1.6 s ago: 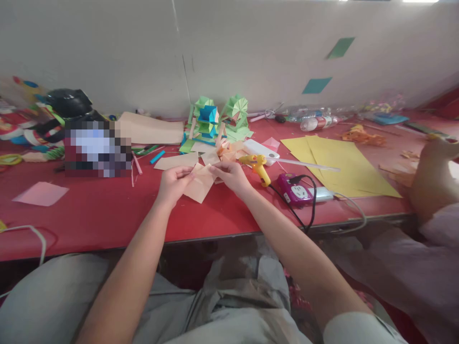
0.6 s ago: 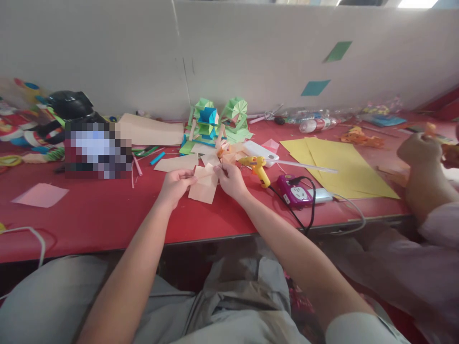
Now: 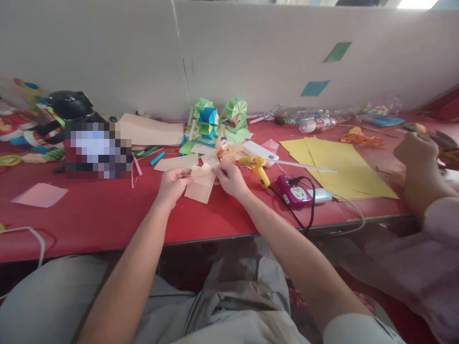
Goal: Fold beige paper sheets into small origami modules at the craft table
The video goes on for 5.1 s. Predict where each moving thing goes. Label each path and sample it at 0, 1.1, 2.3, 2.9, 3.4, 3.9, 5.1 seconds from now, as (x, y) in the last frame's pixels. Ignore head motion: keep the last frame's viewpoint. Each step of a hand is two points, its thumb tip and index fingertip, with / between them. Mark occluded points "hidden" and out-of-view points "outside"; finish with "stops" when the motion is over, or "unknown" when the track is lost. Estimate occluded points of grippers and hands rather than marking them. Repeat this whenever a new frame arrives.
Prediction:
left hand: (199, 177)/(194, 173) (205, 175)/(200, 174) (203, 174)/(201, 174) (207, 176)/(204, 177) (205, 172)/(203, 174) (207, 175)/(203, 175) (204, 173)/(200, 178)

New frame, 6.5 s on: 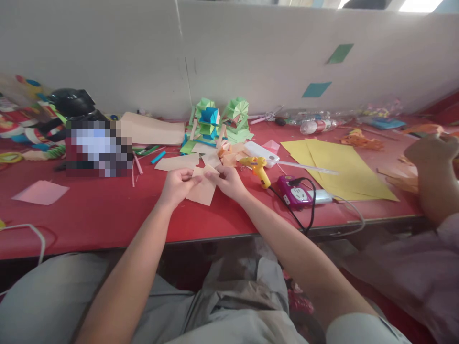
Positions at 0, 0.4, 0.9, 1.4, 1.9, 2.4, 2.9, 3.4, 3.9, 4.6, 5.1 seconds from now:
folded beige paper sheet: (203, 186) (194, 174) (199, 172) (204, 169) (206, 175) (203, 173) (200, 170) (201, 173) (208, 171) stops
left hand: (207, 176)/(202, 175) (193, 168)/(186, 159) (188, 162)/(193, 160) (201, 174)/(198, 174) (202, 175)/(201, 173) (200, 174)/(193, 166) (202, 177)/(198, 164) (198, 173)/(199, 167) (208, 179)/(205, 168) stops
right hand: (205, 172)/(218, 181) (199, 189)/(202, 158) (201, 182)/(198, 168) (211, 166)/(216, 173) (214, 169)/(217, 167) (209, 171)/(215, 177) (210, 179)/(198, 172) (206, 177)/(200, 175) (206, 176)/(207, 177) (207, 176)/(208, 177) (203, 180)/(201, 179)

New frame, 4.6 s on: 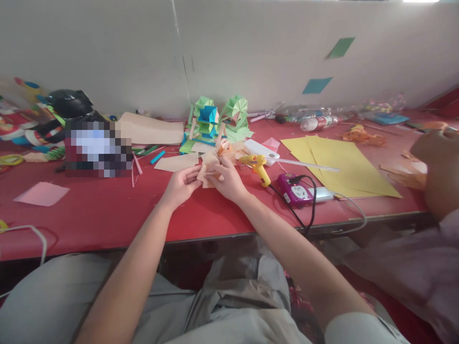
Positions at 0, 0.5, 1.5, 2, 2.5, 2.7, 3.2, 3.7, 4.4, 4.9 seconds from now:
folded beige paper sheet: (207, 170) (206, 170) (208, 171) (206, 166) (216, 170) (216, 170) (199, 165) (200, 168) (203, 169) (205, 169)
left hand: (208, 181)/(205, 166) (207, 180)/(205, 164) (210, 179)/(205, 169) (198, 174)/(199, 162) (205, 181)/(217, 172) (205, 182)/(218, 172) (192, 168)/(192, 159) (196, 173)/(193, 164) (198, 174)/(196, 166) (200, 174)/(197, 167)
right hand: (206, 175)/(208, 176) (202, 179)/(201, 178) (204, 176)/(208, 174) (211, 172)/(216, 157) (216, 173)/(213, 168) (215, 173)/(215, 169) (208, 168)/(207, 163) (215, 156)/(213, 174) (215, 159)/(217, 173) (216, 159)/(219, 174)

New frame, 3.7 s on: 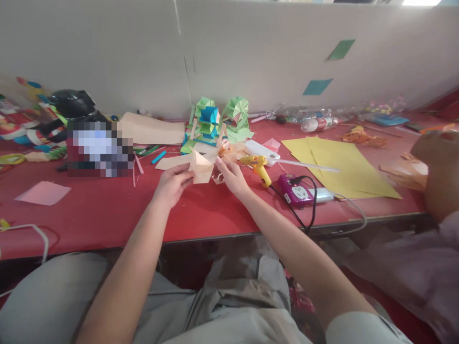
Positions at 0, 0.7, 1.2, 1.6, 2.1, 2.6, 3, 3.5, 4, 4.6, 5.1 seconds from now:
left hand: (197, 173)/(194, 164) (199, 174)/(197, 166) (201, 174)/(198, 167) (203, 175)/(200, 168) (206, 175)/(203, 166) (205, 176)/(204, 166) (203, 175)/(201, 165) (200, 171)/(199, 167) (198, 173)/(201, 173) (209, 174)/(204, 166) (208, 172)/(203, 169)
right hand: (216, 156)/(214, 174) (216, 159)/(218, 173) (217, 159)/(220, 174) (209, 164)/(217, 176) (211, 162)/(216, 175) (206, 168)/(211, 176) (208, 166)/(212, 174) (212, 161)/(213, 172) (206, 171)/(213, 177) stops

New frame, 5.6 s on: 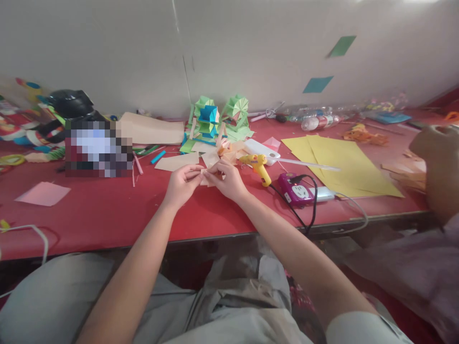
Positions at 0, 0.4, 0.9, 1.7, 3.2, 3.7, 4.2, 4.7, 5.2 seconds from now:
left hand: (209, 174)/(204, 169) (206, 170)/(202, 170) (198, 168)/(195, 166) (200, 173)/(200, 166) (198, 169)/(198, 169) (197, 167)/(195, 164) (198, 172)/(197, 163) (203, 172)/(201, 171) (206, 175)/(202, 170)
right hand: (204, 172)/(209, 178) (203, 175)/(207, 175) (202, 178)/(200, 168) (208, 165)/(208, 168) (206, 174)/(214, 152) (201, 179)/(210, 153) (208, 169)/(215, 155) (202, 177)/(208, 171) (202, 176)/(214, 183)

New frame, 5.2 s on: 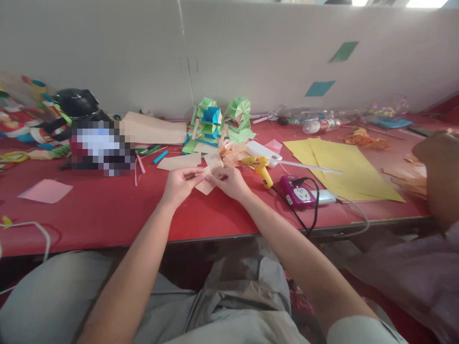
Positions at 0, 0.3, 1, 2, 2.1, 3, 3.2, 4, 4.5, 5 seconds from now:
folded beige paper sheet: (208, 177) (207, 175) (206, 175) (204, 168) (203, 168) (203, 167) (202, 166) (203, 166) (206, 167) (208, 167)
left hand: (209, 176)/(204, 171) (205, 173)/(202, 170) (201, 170)/(198, 166) (195, 167)/(190, 163) (195, 166)/(190, 161) (194, 164)/(190, 162) (194, 164)/(189, 161) (205, 171)/(199, 165) (202, 168)/(200, 165) (200, 166)/(196, 159)
right hand: (204, 177)/(216, 184) (206, 177)/(214, 181) (207, 176)/(214, 179) (208, 175)/(217, 149) (208, 173)/(214, 154) (205, 172)/(211, 180) (206, 171)/(211, 180) (204, 174)/(215, 180) (206, 174)/(208, 176) (208, 171)/(211, 177)

